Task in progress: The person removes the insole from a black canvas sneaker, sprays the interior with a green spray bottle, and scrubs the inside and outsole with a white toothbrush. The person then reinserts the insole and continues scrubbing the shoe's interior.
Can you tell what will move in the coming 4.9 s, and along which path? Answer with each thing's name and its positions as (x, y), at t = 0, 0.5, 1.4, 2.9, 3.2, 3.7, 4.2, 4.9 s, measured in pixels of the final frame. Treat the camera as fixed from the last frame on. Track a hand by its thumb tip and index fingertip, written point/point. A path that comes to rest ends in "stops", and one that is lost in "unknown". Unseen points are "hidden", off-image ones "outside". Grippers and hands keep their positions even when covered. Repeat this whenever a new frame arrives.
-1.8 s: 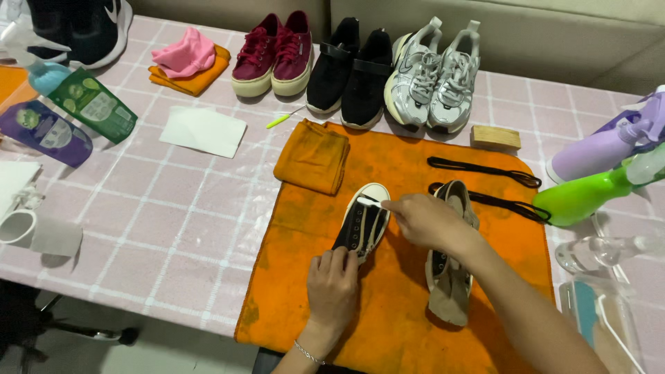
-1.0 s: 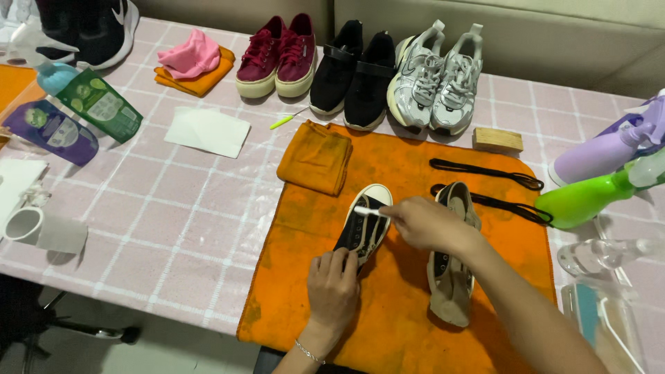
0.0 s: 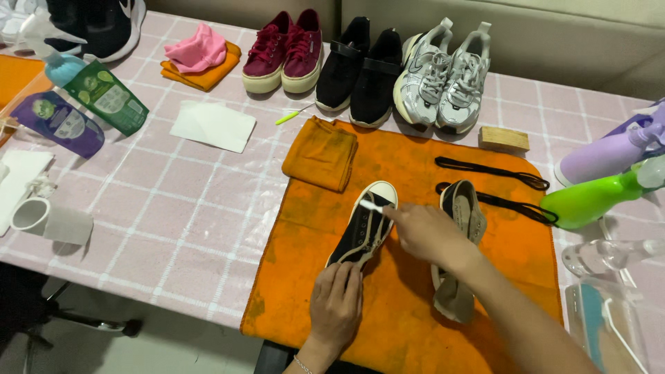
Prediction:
black canvas sneaker with white toe cap: (363, 230) (363, 229) (366, 229) (358, 230) (382, 203) (386, 198) stops
white toothbrush: (378, 209) (400, 218) (383, 245) (388, 232) (410, 206) (399, 221) (387, 230) (397, 222)
left hand: (362, 276)/(359, 268) (363, 276)/(357, 266) (354, 234)/(350, 235) (340, 219)/(342, 226) (365, 193)/(366, 194) (368, 187)/(367, 188) (369, 187)/(368, 193) (373, 189)/(372, 193)
right hand: (405, 226)/(384, 210) (419, 239)/(403, 215) (394, 271)/(383, 247) (404, 257)/(393, 233) (423, 227)/(411, 209) (416, 244)/(401, 227) (403, 254)/(391, 229) (414, 248)/(402, 223)

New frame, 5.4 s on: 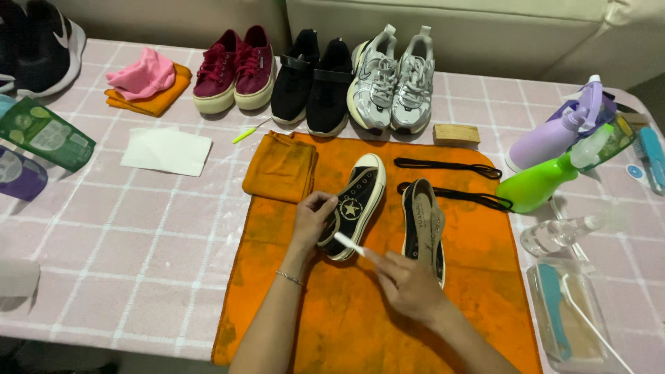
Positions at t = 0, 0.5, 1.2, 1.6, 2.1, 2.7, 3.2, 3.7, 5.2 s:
black canvas sneaker with white toe cap: (353, 207) (354, 214) (356, 213) (358, 213) (355, 207) (356, 191) (355, 204) (351, 204) (338, 201)
white toothbrush: (357, 249) (396, 244) (472, 229) (509, 237) (515, 251) (537, 256) (510, 254) (494, 257) (455, 233)
left hand: (337, 199)/(336, 203) (339, 202)/(337, 209) (335, 224)/(345, 214) (347, 214)/(346, 214) (357, 202)/(349, 201) (326, 191)/(346, 185) (339, 184)/(347, 184) (347, 170)/(348, 173) (334, 186)/(330, 172)
right hand: (376, 274)/(360, 247) (405, 269)/(397, 245) (456, 251)/(455, 230) (488, 261)/(482, 242) (488, 274)/(482, 255) (500, 281)/(496, 262) (486, 279)/(481, 263) (479, 280)/(474, 263) (338, 173)/(339, 167)

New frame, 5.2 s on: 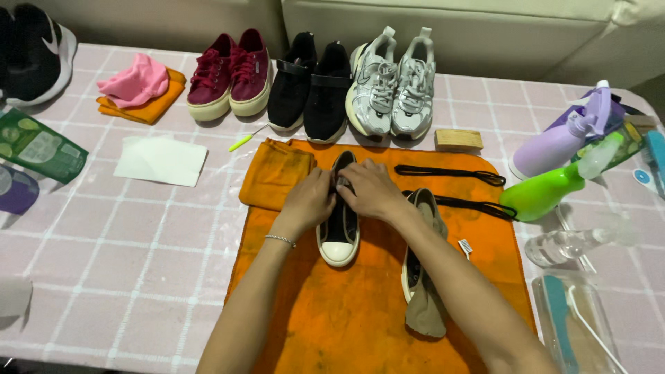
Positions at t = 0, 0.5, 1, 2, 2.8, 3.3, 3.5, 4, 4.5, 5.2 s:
black canvas sneaker with white toe cap: (339, 213) (341, 205) (336, 207) (335, 214) (351, 221) (349, 211) (348, 212) (345, 216) (346, 212) (344, 218)
left hand: (334, 197)/(330, 183) (329, 258)/(337, 258) (319, 283)/(334, 272) (342, 264)/(338, 264) (351, 179)/(350, 176) (351, 178)/(358, 164) (347, 180)/(358, 166) (345, 183)/(349, 177) (341, 184)/(342, 177) (344, 198)/(339, 186)
right hand: (338, 185)/(339, 178) (361, 192)/(349, 180) (334, 223)/(344, 189) (346, 192)/(345, 170) (358, 158)/(364, 153) (364, 168)/(361, 154) (365, 175)/(368, 147) (362, 176)/(354, 167) (364, 180)/(357, 166) (356, 192)/(357, 184)

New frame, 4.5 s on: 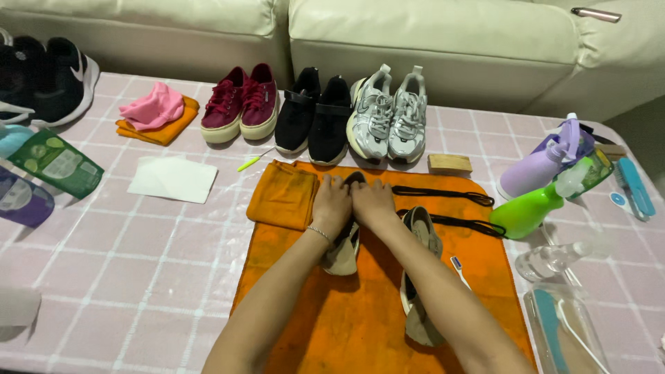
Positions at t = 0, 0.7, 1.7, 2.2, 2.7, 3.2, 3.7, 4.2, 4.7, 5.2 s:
left hand: (342, 204)/(344, 198) (346, 216)/(341, 206) (345, 214)/(341, 211) (340, 216)/(338, 212) (337, 220)/(342, 209) (330, 223)/(340, 207) (334, 240)/(338, 206) (315, 273)/(333, 252) (329, 234)/(334, 221) (339, 214)/(340, 208)
right hand: (364, 201)/(357, 187) (357, 212)/(357, 205) (354, 200)/(352, 200) (356, 208)/(353, 203) (359, 222)/(354, 198) (362, 229)/(351, 200) (361, 234)/(352, 201) (365, 265)/(347, 243) (351, 227)/(351, 223) (352, 207)/(356, 199)

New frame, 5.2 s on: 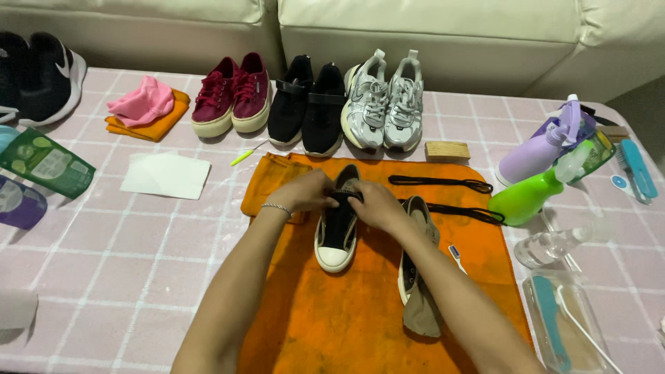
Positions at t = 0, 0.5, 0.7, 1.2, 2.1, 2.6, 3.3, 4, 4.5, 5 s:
black canvas sneaker with tan lining: (416, 266) (416, 266) (416, 266) (416, 266) (447, 266) (421, 266) (413, 262) (420, 259) stops
left hand: (335, 205)/(335, 199) (330, 198)/(327, 193) (335, 196)/(335, 195) (347, 207)/(339, 201) (424, 260)/(403, 260) (379, 250)/(371, 256) (374, 308)/(387, 286) (381, 269)/(379, 271) (379, 233)/(374, 244) (391, 232)/(385, 242)
right hand: (347, 197)/(351, 189) (354, 198)/(351, 185) (354, 199)/(346, 176) (355, 184)/(356, 173) (419, 231)/(428, 212) (403, 230)/(397, 223) (408, 307)/(398, 281) (402, 260)/(401, 255) (404, 241)/(412, 252) (394, 232)/(399, 243)

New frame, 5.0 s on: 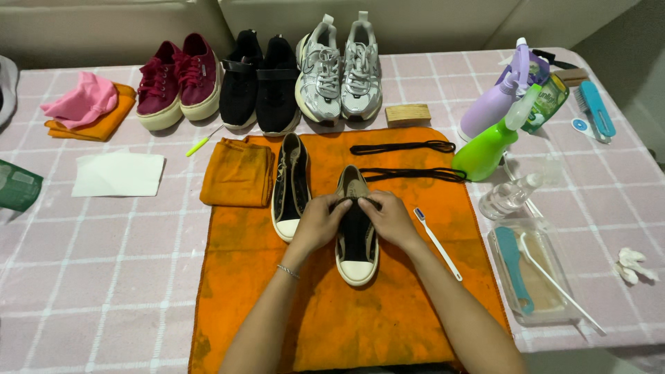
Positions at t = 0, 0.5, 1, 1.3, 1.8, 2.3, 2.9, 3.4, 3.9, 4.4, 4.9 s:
small clear spray bottle: (507, 197) (507, 197) (507, 197) (507, 197) (507, 197) (507, 197) (507, 197) (507, 197) (507, 197) (507, 197) (489, 199)
left hand: (351, 203)/(348, 214) (358, 223)/(357, 214) (345, 279)/(350, 272) (335, 272)/(344, 269) (342, 212)/(333, 215) (341, 195)/(339, 190) (340, 177)/(338, 182) (340, 210)/(332, 220) (391, 232)/(365, 228) (366, 211)/(356, 226) (371, 209)/(361, 222)
right hand: (357, 203)/(364, 213) (356, 224)/(362, 221) (375, 279)/(363, 272) (378, 270)/(388, 284) (367, 206)/(370, 200) (364, 187)/(368, 186) (363, 173)/(366, 181) (371, 231)/(376, 238) (402, 241)/(400, 240) (526, 197)/(554, 189) (500, 174)/(506, 172)

